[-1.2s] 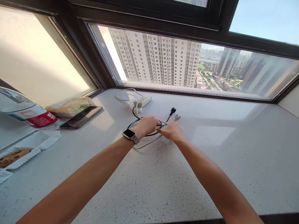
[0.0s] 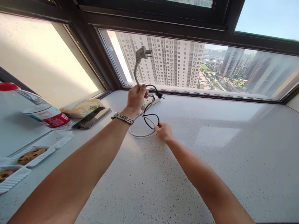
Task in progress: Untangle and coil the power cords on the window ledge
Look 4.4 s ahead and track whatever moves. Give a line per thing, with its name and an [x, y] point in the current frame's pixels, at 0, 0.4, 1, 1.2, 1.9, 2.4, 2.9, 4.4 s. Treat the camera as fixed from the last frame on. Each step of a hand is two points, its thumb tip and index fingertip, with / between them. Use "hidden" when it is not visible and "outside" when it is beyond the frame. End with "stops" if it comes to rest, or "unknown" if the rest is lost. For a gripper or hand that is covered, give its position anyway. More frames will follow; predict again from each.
cream power strip with black cord: [151, 101] [154, 101] [155, 108] [155, 106] [157, 110] [158, 109] [157, 107] [156, 104]
left hand: [145, 86]/[146, 92] [178, 102]/[174, 108] [161, 106]/[161, 104] [152, 114]/[153, 114] [150, 122]/[158, 137] [142, 119]/[147, 128] [160, 114]/[162, 117] [158, 126]/[157, 128]
right hand: [155, 126]/[156, 128] [157, 127]/[157, 126] [165, 120]/[163, 115] [173, 110]/[171, 109] [178, 116]/[168, 117] [197, 136]/[198, 138] [212, 137]/[214, 141] [218, 132]/[215, 133]

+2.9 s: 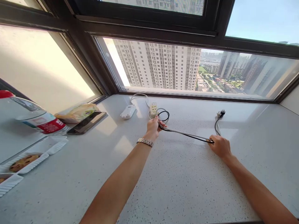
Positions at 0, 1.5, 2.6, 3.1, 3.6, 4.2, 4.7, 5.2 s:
cream power strip with black cord: [153, 110] [152, 107] [152, 107] [152, 107] [151, 105] hidden hidden [175, 119]
left hand: [157, 116]/[158, 119] [154, 129]/[153, 131] [169, 136]/[169, 129] [170, 134]/[171, 124] [166, 113]/[164, 110] [161, 121]/[158, 111] [166, 121]/[161, 114] [177, 109]/[174, 99]
right hand: [208, 139]/[211, 142] [213, 133]/[210, 134] [200, 141]/[195, 137] [196, 146]/[195, 139] [207, 199]/[215, 192] unknown

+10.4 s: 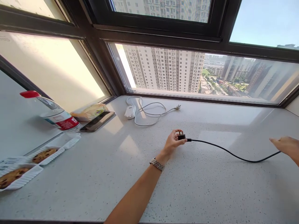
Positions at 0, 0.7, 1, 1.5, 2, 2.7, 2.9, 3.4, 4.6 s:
cream power strip with black cord: hidden [286, 148] [283, 151] [251, 150] [232, 151] [202, 159] [193, 164] [193, 164] [179, 155]
left hand: [187, 140]/[182, 132] [158, 121]/[158, 124] [149, 119]/[149, 123] [183, 131]/[181, 137] [125, 117]/[135, 126] [186, 139]/[183, 150] [189, 143]/[195, 144] [192, 148]/[197, 145] [180, 134]/[173, 140]
right hand: [266, 129]/[278, 137] [197, 152]/[200, 155] [218, 136]/[224, 146] [180, 160]/[190, 166] [210, 156]/[210, 141] [207, 141]/[200, 142] [196, 146]/[192, 141] [193, 147]/[198, 135] [191, 154]/[189, 150]

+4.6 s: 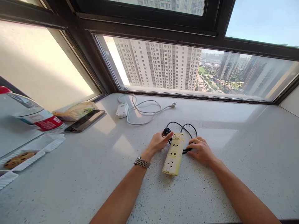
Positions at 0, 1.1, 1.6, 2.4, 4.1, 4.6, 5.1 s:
cream power strip with black cord: [174, 154] [257, 126] [263, 127] stops
left hand: [175, 133]/[168, 139] [167, 135]/[171, 146] [165, 128]/[161, 137] [196, 158]/[195, 148] unknown
right hand: [187, 153]/[185, 149] [265, 140]/[268, 142] [223, 134]/[212, 151] [194, 139]/[197, 142] [191, 144]/[196, 148] [193, 136]/[193, 138] [201, 109]/[197, 116]

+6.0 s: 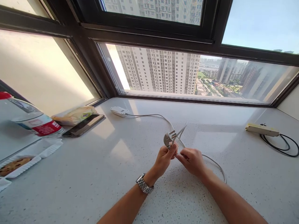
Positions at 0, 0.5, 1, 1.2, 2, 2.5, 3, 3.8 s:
white power strip with grey cord: [119, 111] [118, 112] [116, 112] [115, 111] [122, 112] [121, 112] [122, 110] [126, 111]
left hand: [175, 144]/[172, 156] [131, 127]/[136, 145] [119, 121]/[127, 139] [125, 99]/[133, 120] [146, 128]/[145, 146] [55, 97]/[48, 120] [58, 115]/[64, 141] [149, 126]/[144, 141]
right hand: [175, 156]/[182, 162] [206, 134]/[208, 140] [199, 134]/[203, 141] [214, 107]/[223, 117] [195, 142]/[192, 152] [180, 160]/[182, 159] [191, 125]/[198, 135] [158, 166]/[165, 170]

